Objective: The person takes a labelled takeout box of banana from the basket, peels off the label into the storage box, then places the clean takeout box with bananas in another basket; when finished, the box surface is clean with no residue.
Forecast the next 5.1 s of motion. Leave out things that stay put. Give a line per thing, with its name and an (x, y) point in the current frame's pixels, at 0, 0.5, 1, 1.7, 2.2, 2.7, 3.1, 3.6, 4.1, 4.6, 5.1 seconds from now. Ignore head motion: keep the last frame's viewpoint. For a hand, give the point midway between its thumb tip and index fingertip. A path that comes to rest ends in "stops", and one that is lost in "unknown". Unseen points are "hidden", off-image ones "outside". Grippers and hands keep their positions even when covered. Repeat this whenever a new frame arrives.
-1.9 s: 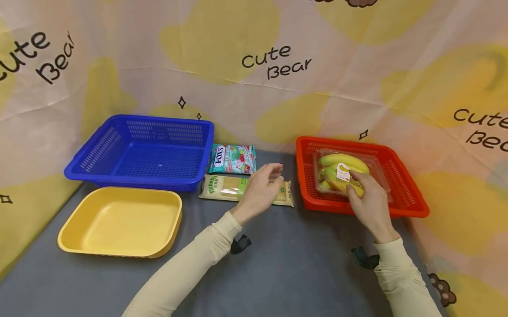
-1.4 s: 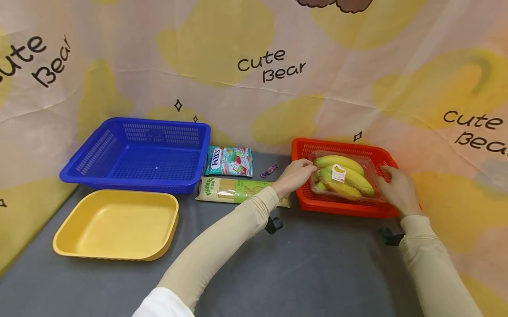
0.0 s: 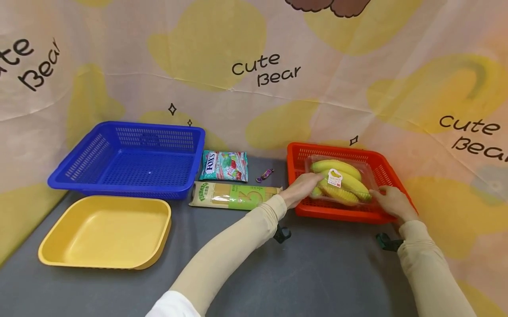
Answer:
clear plastic box of bananas: (341, 180) (347, 164) (333, 153) (274, 191) (250, 227) (253, 238) stops
white banana label sticker: (335, 179) (339, 162) (320, 153) (258, 193) (236, 232) (240, 240) stops
left hand: (322, 174) (314, 164) (289, 163) (220, 207) (199, 248) (205, 255) stops
right hand: (372, 189) (383, 176) (374, 168) (318, 210) (292, 248) (293, 258) stops

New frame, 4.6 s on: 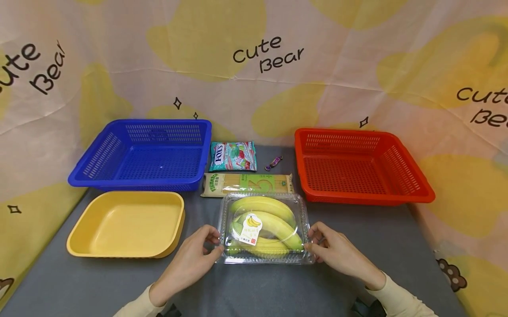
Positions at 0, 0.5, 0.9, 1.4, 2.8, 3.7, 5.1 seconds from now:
white banana label sticker: (252, 229) (251, 229) (251, 229) (251, 229) (251, 229) (249, 230) (233, 217)
left hand: (219, 243) (219, 241) (226, 231) (241, 220) (237, 215) (230, 217) (185, 201)
right hand: (302, 243) (303, 243) (306, 240) (307, 238) (274, 215) (250, 222) (233, 205)

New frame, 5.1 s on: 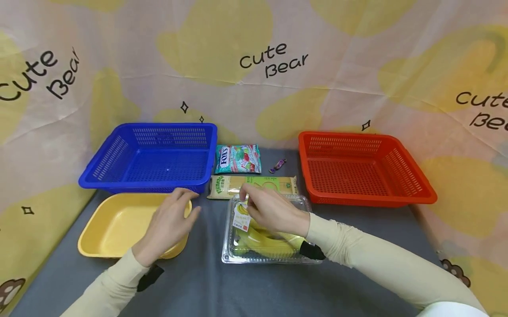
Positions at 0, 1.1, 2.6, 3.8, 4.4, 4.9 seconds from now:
white banana label sticker: (242, 217) (161, 236) (166, 236) (172, 231) stops
left hand: (194, 202) (85, 234) (91, 231) (223, 223) (231, 235) (222, 227)
right hand: (242, 205) (161, 233) (175, 239) (310, 223) (310, 234) (304, 227)

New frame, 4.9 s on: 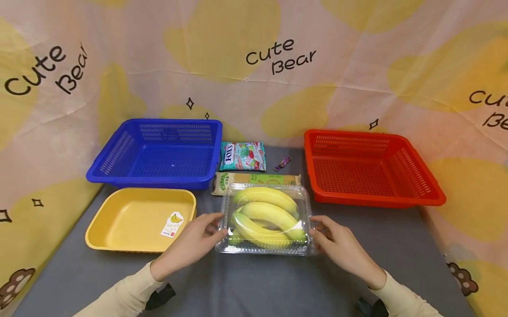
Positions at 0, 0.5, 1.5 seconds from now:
clear plastic box of bananas: (266, 218) (239, 162) hidden
left hand: (223, 222) (191, 170) unknown
right hand: (305, 226) (278, 170) unknown

